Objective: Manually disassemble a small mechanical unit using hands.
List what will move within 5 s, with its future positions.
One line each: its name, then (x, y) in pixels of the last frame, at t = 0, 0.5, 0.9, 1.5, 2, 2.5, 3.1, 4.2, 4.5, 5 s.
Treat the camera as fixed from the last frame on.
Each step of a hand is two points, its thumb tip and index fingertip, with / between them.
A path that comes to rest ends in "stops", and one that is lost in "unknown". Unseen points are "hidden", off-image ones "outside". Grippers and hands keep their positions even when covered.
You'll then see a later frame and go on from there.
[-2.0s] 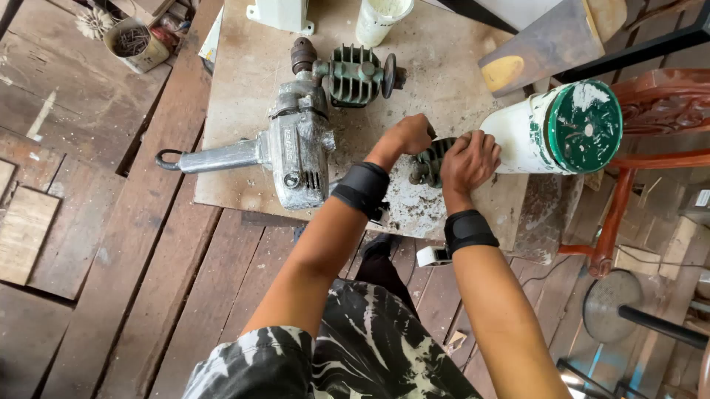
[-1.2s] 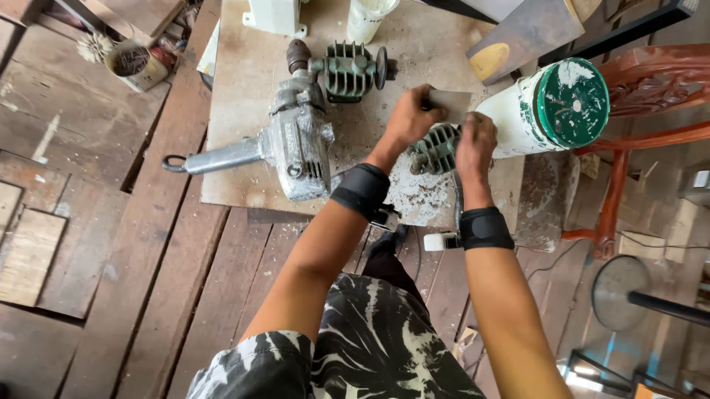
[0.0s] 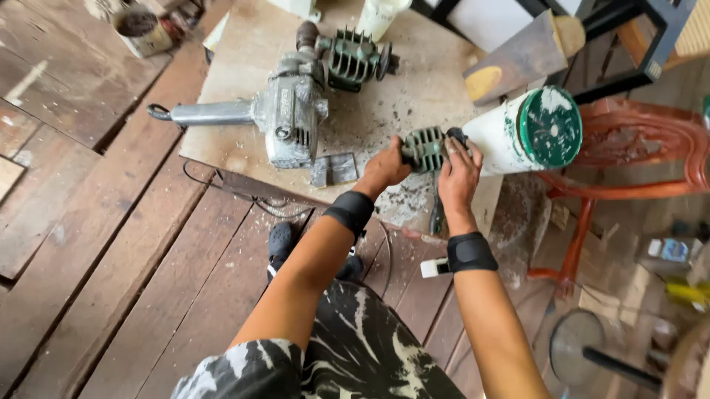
green finned metal gearbox: (427, 150) (434, 144) (431, 146) (429, 138) (419, 146) (420, 141) stops
small brown sandpaper piece: (455, 142) (444, 154) (429, 146) (423, 163) (443, 190) (437, 165) (444, 166) (445, 160) stops
left hand: (407, 164)/(397, 143) (404, 158)/(396, 138) (409, 163)/(397, 142) (403, 175)/(402, 152) (408, 179)/(413, 179) (406, 171)/(438, 139) stops
right hand: (450, 159)/(447, 141) (436, 165)/(434, 150) (421, 159)/(419, 141) (421, 173)/(415, 152) (443, 186)/(444, 186) (435, 180)/(443, 162) (442, 173)/(442, 158) (445, 162)/(444, 159) stops

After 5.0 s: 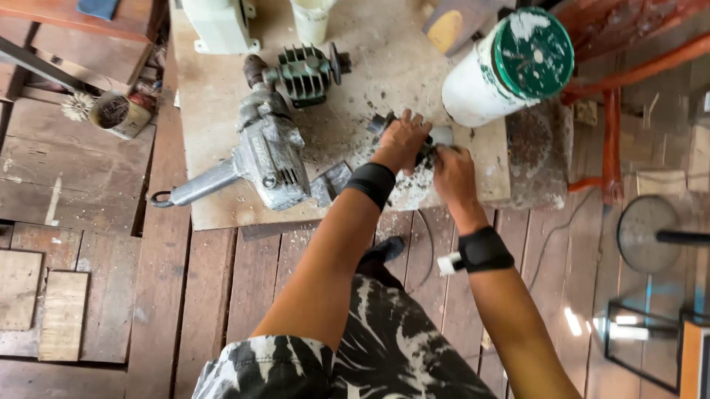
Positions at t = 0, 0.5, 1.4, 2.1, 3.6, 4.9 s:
green finned metal gearbox: (405, 137) (401, 138) (404, 139) (403, 140) (399, 145) (392, 145)
small brown sandpaper piece: (438, 151) (436, 155) (441, 151) (443, 138) (430, 135) (426, 146)
left hand: (405, 171)/(424, 128) (403, 173)/(419, 128) (413, 170)/(413, 123) (412, 169)/(412, 127) (410, 174)/(411, 131) (405, 173)/(405, 130)
right hand: (438, 157)/(436, 147) (435, 168)/(432, 151) (450, 145)/(435, 143) (441, 133)/(445, 138) (430, 133)/(433, 135) (425, 140)/(428, 143)

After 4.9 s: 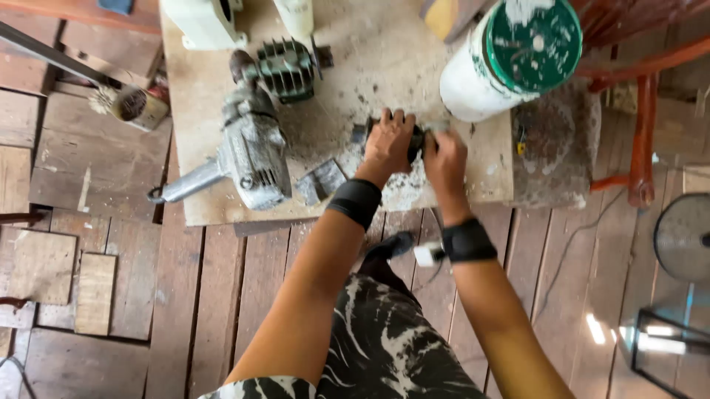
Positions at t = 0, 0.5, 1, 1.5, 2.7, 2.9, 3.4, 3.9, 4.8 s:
small brown sandpaper piece: (429, 141) (427, 158) (424, 165) (432, 164) (445, 156) (445, 155) (422, 160) (432, 152) (441, 170)
right hand: (428, 134)/(432, 137) (426, 162)/(429, 161) (425, 166)/(433, 157) (430, 159)/(437, 161) (438, 143)/(446, 155) (434, 146)/(445, 152) (422, 160)/(427, 160) (428, 147)/(434, 158) (439, 160)/(443, 162)

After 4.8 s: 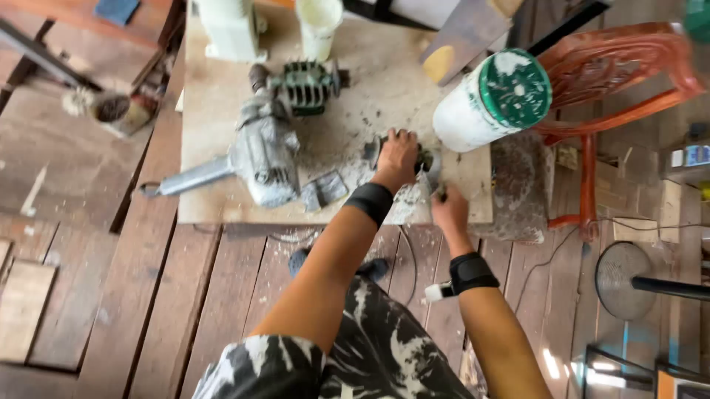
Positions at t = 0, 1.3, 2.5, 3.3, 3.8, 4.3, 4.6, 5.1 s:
small brown sandpaper piece: (437, 192) (445, 155) (427, 156) (440, 150) (434, 187) (480, 200) (516, 205) (473, 175)
right hand: (436, 183)/(439, 185) (442, 148)/(445, 145) (426, 153)/(424, 152) (441, 151)/(444, 145) (430, 185)/(437, 185) (479, 201)/(477, 195) (512, 205)/(516, 202) (473, 180)/(464, 175)

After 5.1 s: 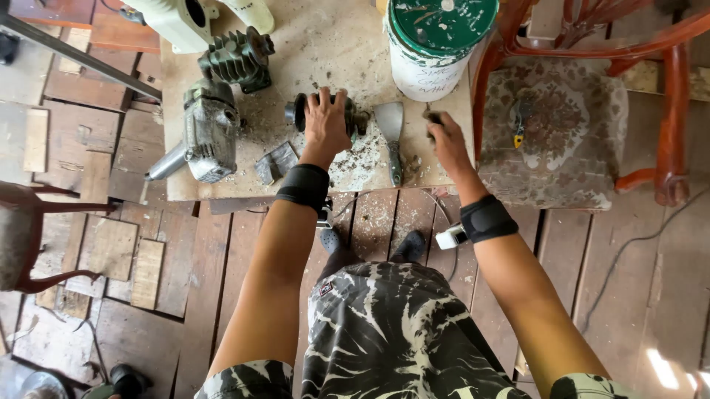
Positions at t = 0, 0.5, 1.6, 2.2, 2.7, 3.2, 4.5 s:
green finned metal gearbox: (327, 115) (338, 118) (328, 105) (322, 114) (323, 115) (330, 121) (341, 121)
small brown sandpaper piece: (433, 117) (377, 134) (369, 119) (386, 128) (367, 126) (382, 127) (383, 142)
left hand: (342, 141)/(343, 92) (340, 132)/(359, 104) (342, 125)/(347, 94) (340, 117)/(337, 98) (340, 124)/(339, 101) (342, 133)/(351, 108) (346, 138)/(358, 105)
right hand: (431, 124)/(423, 119) (375, 129)/(365, 141) (366, 108)/(362, 125) (382, 116)/(385, 134) (363, 118)/(372, 130) (383, 120)/(387, 133) (390, 113)/(380, 142)

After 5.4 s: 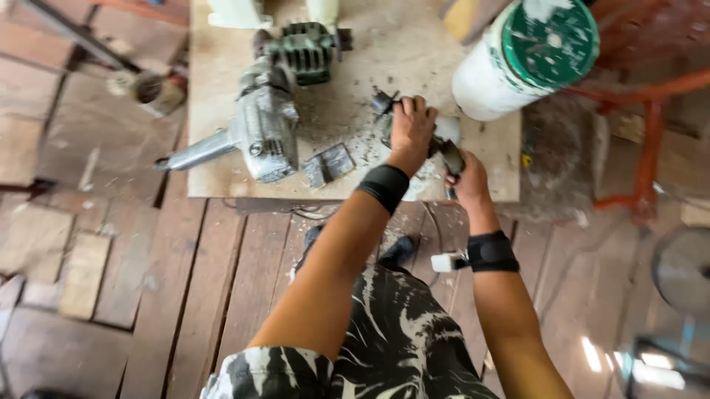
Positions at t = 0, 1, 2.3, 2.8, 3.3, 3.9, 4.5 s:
green finned metal gearbox: (408, 125) (421, 134) (427, 133) (425, 134) (422, 132) (421, 131) (426, 137)
small brown sandpaper piece: (451, 157) (480, 141) (452, 131) (459, 136) (458, 129) (454, 124) (459, 128)
left hand: (422, 133)/(426, 109) (422, 170)/(422, 104) (427, 168)/(436, 106) (419, 164)/(429, 106) (423, 167)/(423, 105) (421, 163)/(423, 106) (427, 170)/(435, 108)
right hand: (464, 150)/(449, 157) (476, 137)/(475, 134) (458, 113)/(449, 125) (470, 123)/(463, 125) (459, 121)/(458, 125) (453, 116)/(463, 116) (459, 117)/(462, 118)

